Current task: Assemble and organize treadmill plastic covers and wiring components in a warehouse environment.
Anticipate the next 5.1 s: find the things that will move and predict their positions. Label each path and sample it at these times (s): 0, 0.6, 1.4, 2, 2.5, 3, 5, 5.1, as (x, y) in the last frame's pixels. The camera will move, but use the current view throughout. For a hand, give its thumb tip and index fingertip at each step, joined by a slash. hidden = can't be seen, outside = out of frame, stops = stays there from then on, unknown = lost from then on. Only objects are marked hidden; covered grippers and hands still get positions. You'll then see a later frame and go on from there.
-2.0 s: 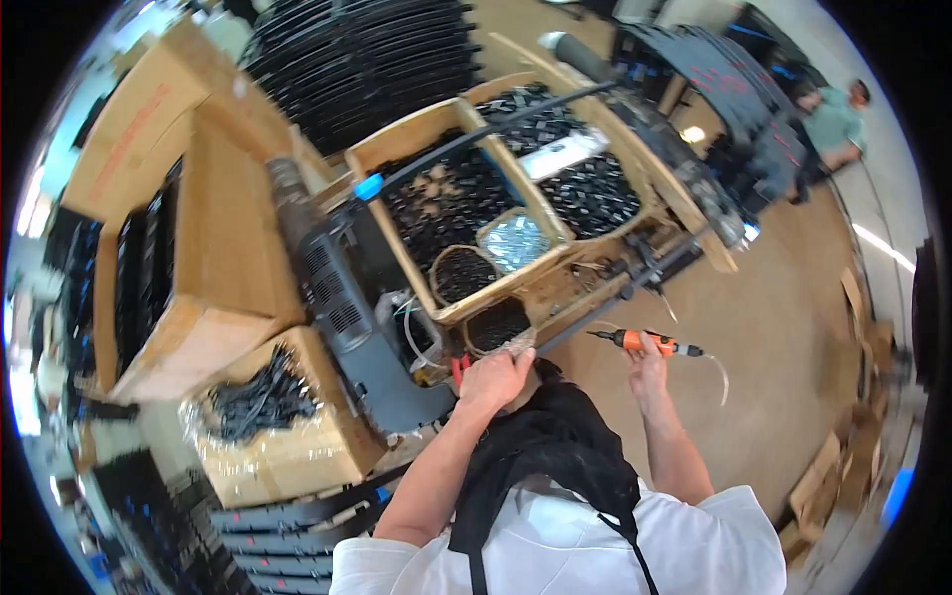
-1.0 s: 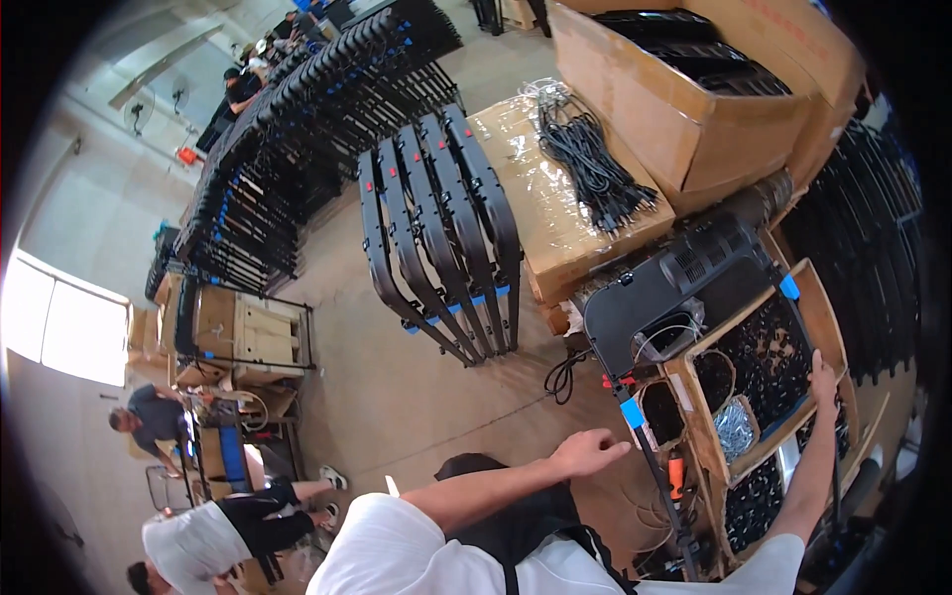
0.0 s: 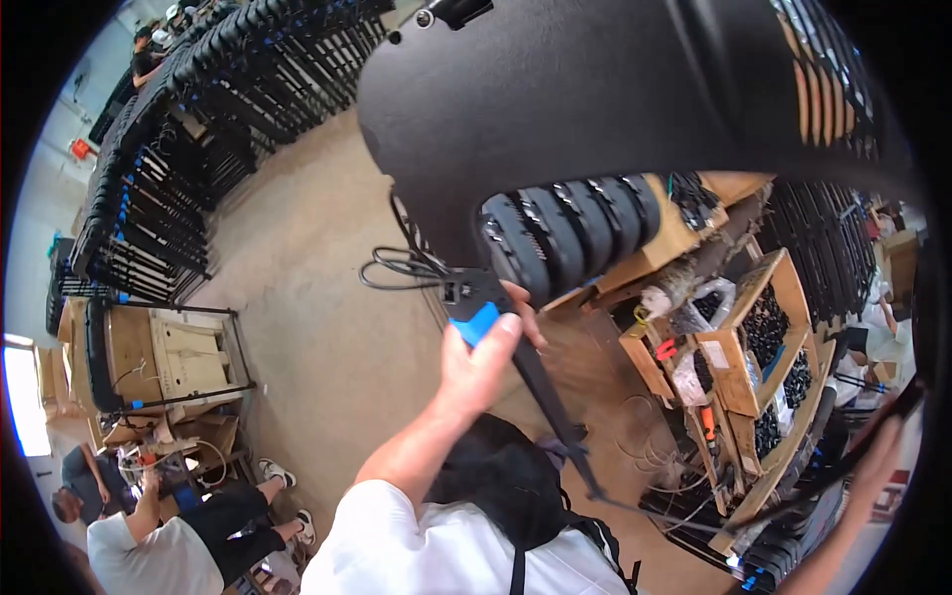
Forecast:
treadmill frame with black plastic cover: (625, 104) (469, 279) (528, 159) hidden hidden hidden hidden hidden
black metal frame with blue clips: hidden hidden hidden (744, 579) outside outside (800, 377) (805, 376)
left hand: (515, 323)/(522, 299) (376, 207)/(376, 194) (421, 396)/(426, 389) (598, 414)/(590, 415) (726, 568)/(724, 563) outside (753, 328)/(748, 318) (763, 343)/(758, 336)
right hand: (894, 418)/(882, 408) (482, 392)/(489, 382) (583, 504)/(581, 506) (765, 577)/(756, 572) outside (639, 578)/(642, 563) (701, 487)/(702, 490) (701, 488)/(702, 491)

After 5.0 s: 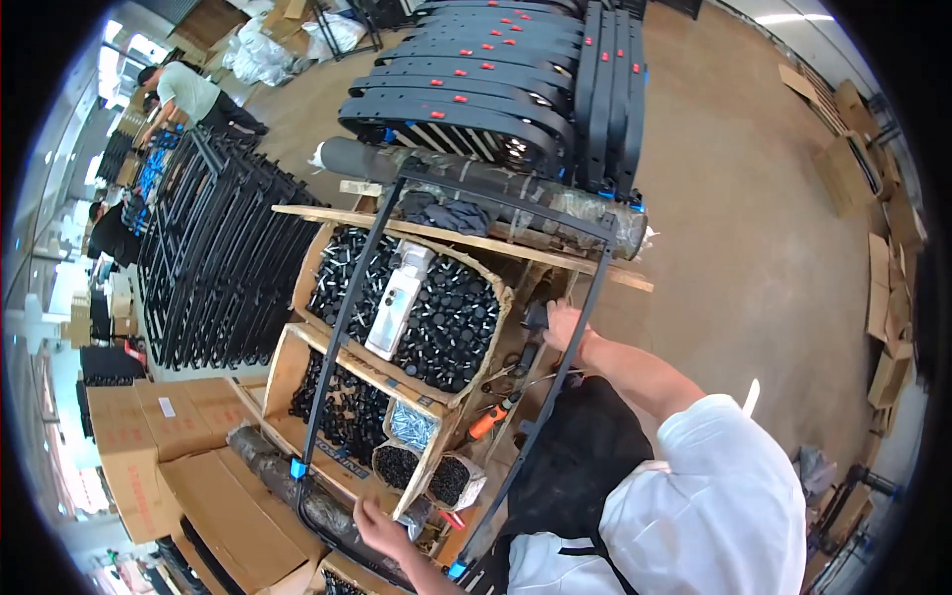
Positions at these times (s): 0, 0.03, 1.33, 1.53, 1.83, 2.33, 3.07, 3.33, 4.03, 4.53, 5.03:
black pneumatic drill: (540, 317) (535, 321) (637, 226) (633, 231) (630, 226) (559, 169) (360, 142) (366, 145) (357, 140) (275, 328) (283, 341)
left hand: (366, 507)/(361, 502) (367, 495)/(364, 488) (629, 197)/(637, 201) (627, 206)/(636, 208) (631, 199)/(637, 200) (547, 130)/(558, 137) (345, 126)/(359, 126) (348, 128)/(361, 128) (335, 125)/(350, 128) (250, 315)/(264, 313) (256, 337)/(271, 332)
right hand: (553, 326)/(557, 311) (555, 333)/(557, 317) (638, 247)/(652, 241) (637, 255)/(656, 264) (643, 258)/(652, 261) (551, 199)/(571, 199) (371, 159)/(391, 158) (376, 164)/(396, 161) (370, 160)/(376, 159) (291, 341)/(310, 333) (297, 356)/(314, 341)

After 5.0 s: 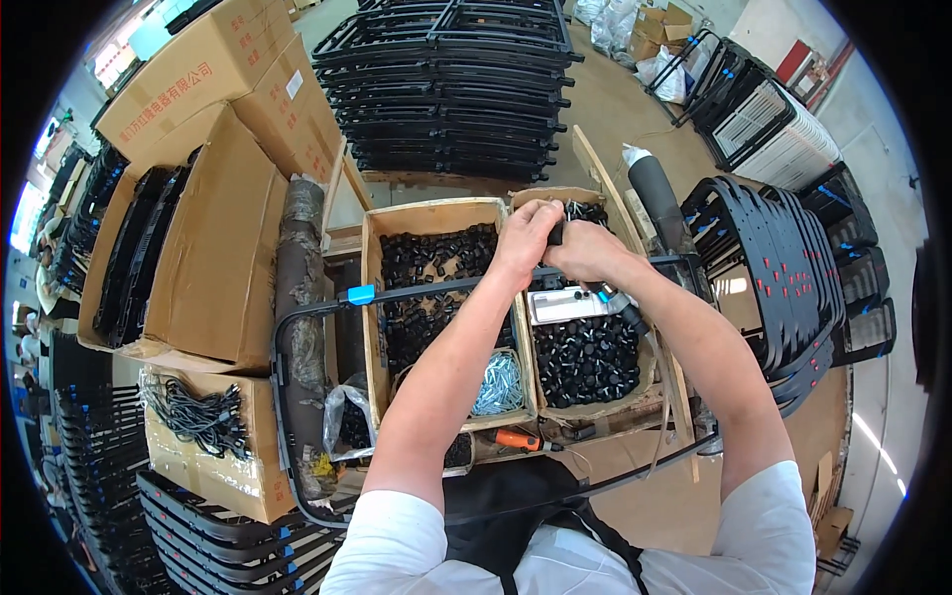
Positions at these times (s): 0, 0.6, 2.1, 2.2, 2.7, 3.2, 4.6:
black pneumatic drill: (556, 234) (551, 249) (600, 520) (597, 516) (575, 512) (576, 507) (378, 378)
left hand: (554, 203)/(562, 217) (553, 221)/(560, 230) (608, 519)/(616, 511) (607, 514)/(614, 506) (582, 507)/(594, 495) (585, 508)/(597, 497) (374, 356)/(376, 367)
right hand: (553, 258)/(568, 267) (544, 275)/(559, 284) (591, 539)/(609, 537) (589, 537)/(608, 534) (573, 532)/(584, 531) (570, 525)/(577, 512) (395, 405)/(389, 366)

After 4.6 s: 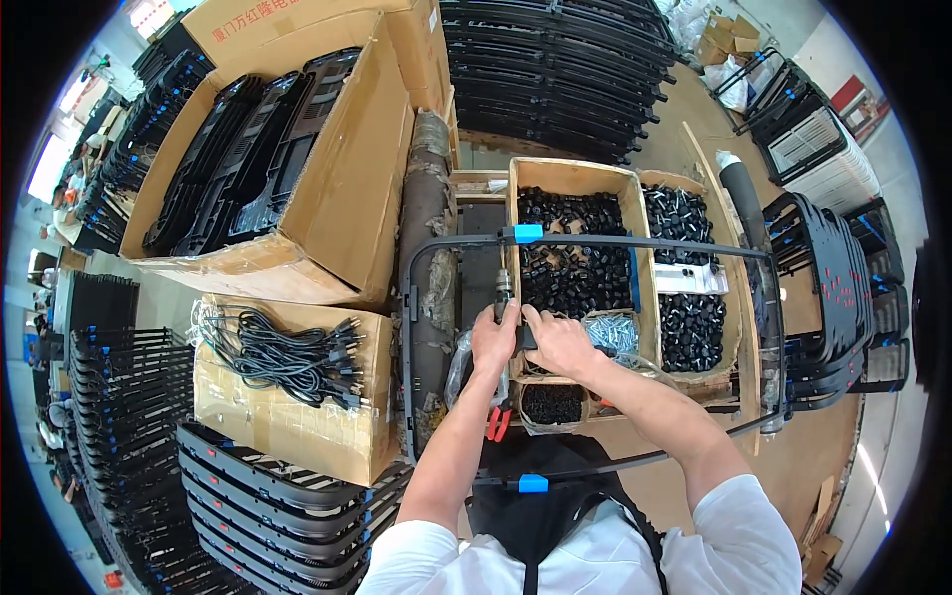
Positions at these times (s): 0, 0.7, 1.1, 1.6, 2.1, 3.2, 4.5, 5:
black pneumatic drill: (513, 324) (507, 311) (505, 307) (504, 309) (532, 317) (530, 305) (533, 461) (516, 520)
left hand: (512, 301)/(504, 315) (513, 291)/(489, 294) (515, 293)/(483, 298) (517, 299)/(484, 304) (539, 302)/(508, 308) (538, 291)/(506, 294) (542, 456)/(529, 454) (515, 511)/(507, 516)
right hand: (530, 354)/(532, 312) (518, 347)/(528, 298) (520, 347)/(523, 314) (524, 354)/(525, 325) (545, 354)/(553, 316) (542, 343)/(549, 298) (562, 498)/(558, 469) (532, 545)/(532, 518)

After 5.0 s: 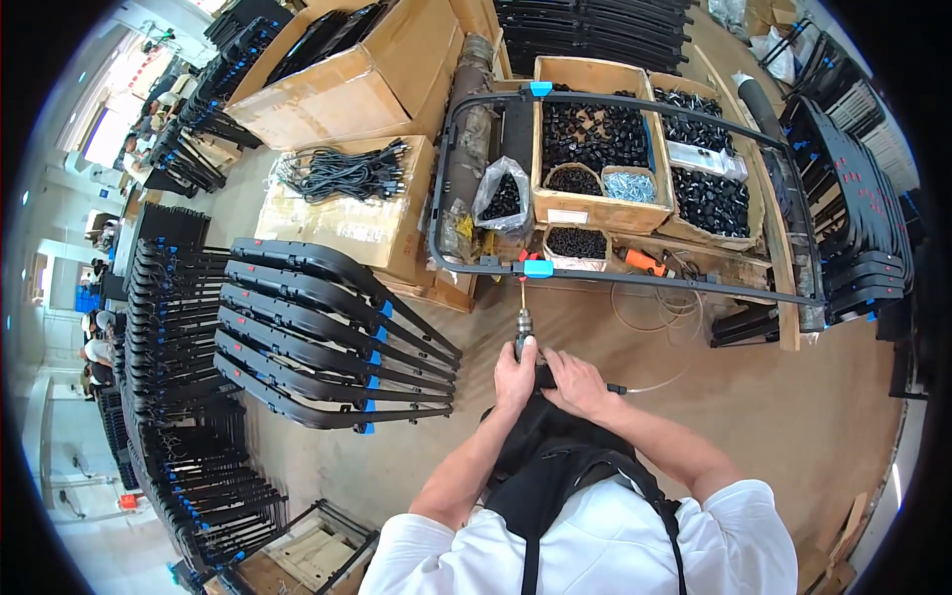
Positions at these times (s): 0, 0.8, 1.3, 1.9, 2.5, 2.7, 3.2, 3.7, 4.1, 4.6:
black pneumatic drill: (530, 354) (522, 335) (521, 335) (523, 345) (541, 339) (539, 337) (540, 333) (540, 340) (596, 372) (736, 288)
left hand: (529, 339)/(523, 355) (527, 320)/(515, 333) (526, 318)/(516, 329) (528, 333)/(521, 346) (546, 324)/(535, 338) (545, 322)/(534, 335) (548, 318)/(536, 331) (548, 330)/(539, 342) (585, 369)/(575, 367) (697, 212)/(684, 201)
right hand: (545, 392)/(547, 350) (530, 378)/(544, 329) (531, 374)/(534, 344) (536, 387)/(539, 357) (554, 381)/(565, 339) (552, 380)/(566, 333) (552, 373)/(554, 341) (558, 382)/(557, 355) (599, 406)/(609, 375) (723, 317)/(738, 295)

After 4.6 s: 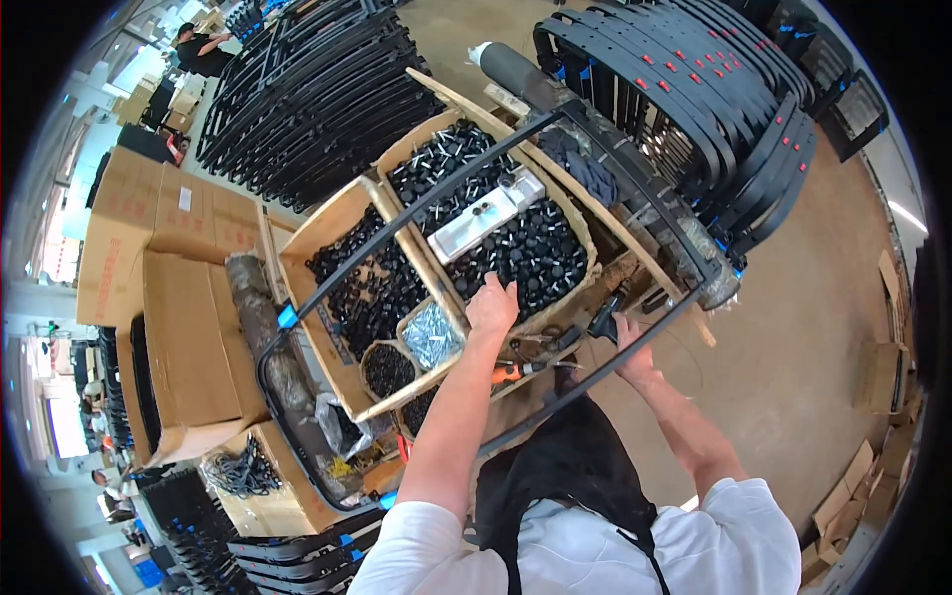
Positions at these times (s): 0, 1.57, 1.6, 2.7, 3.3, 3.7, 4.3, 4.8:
black threaded foot knob: hidden (640, 303) (643, 303) (706, 293) (708, 296) stops
left hand: (512, 287)/(495, 281) (543, 117)/(541, 107) (541, 115)/(540, 107) (547, 111)/(554, 106) (549, 113)/(552, 103) stops
right hand: (614, 351)/(616, 316) (633, 312)/(630, 298) (637, 313)/(634, 299) (707, 305)/(707, 287) (703, 297)/(717, 287) (703, 292)/(723, 313) (703, 302)/(726, 302) (719, 320)/(732, 314)

